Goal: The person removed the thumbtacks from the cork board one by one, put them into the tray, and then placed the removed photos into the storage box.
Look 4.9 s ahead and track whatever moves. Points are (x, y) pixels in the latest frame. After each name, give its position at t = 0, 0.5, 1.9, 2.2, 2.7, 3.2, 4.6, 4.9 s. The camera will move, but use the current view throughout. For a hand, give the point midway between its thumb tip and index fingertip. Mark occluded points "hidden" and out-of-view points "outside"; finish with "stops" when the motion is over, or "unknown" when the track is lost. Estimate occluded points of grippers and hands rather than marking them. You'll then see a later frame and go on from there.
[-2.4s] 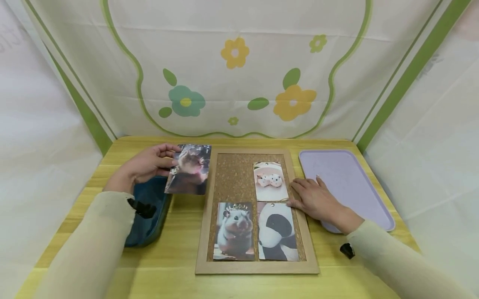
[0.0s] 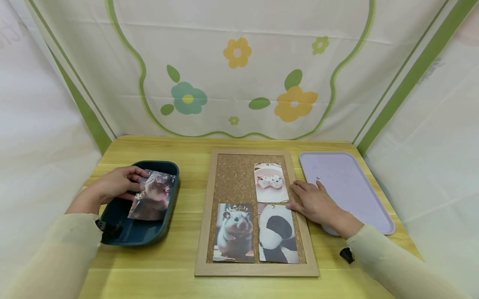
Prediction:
left hand: (143, 182) (144, 183) (181, 168) (210, 171) (236, 176) (253, 186) (258, 185) (258, 185)

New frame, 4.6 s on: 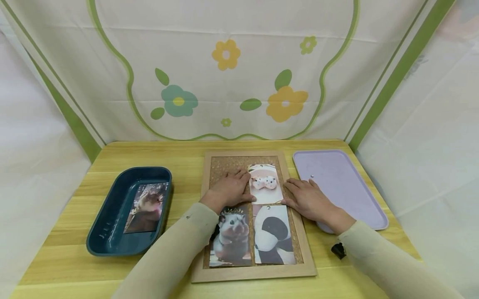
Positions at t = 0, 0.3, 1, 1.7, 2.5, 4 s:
right hand: (285, 193) (285, 192) (281, 175) (270, 164) (262, 167) (260, 166)

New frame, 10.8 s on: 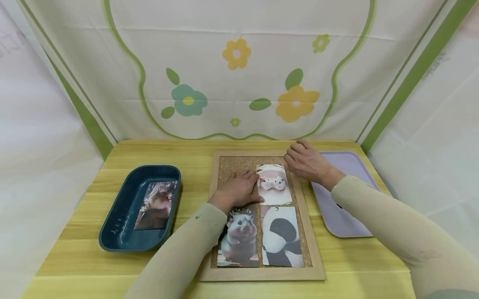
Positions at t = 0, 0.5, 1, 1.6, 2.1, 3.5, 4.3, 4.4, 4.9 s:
small metal thumbtack: (287, 162) (306, 168) (326, 171) (332, 176) (335, 178) (336, 180) (339, 180) stops
right hand: (291, 159) (312, 159) (332, 161) (337, 168) (339, 172) (341, 175) (336, 171) (332, 170) (309, 179)

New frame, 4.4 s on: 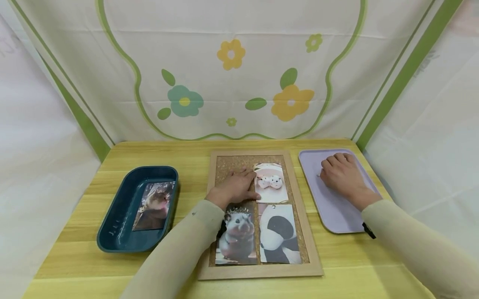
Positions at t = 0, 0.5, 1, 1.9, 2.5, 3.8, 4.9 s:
pink and white photo of two small animals: (270, 183) (270, 183) (270, 183) (270, 183) (271, 182) (272, 181) (260, 178)
left hand: (259, 185) (257, 174) (254, 166) (246, 164) (246, 162) (260, 171) (250, 168)
right hand: (328, 168) (305, 177) (292, 184) (287, 189) stops

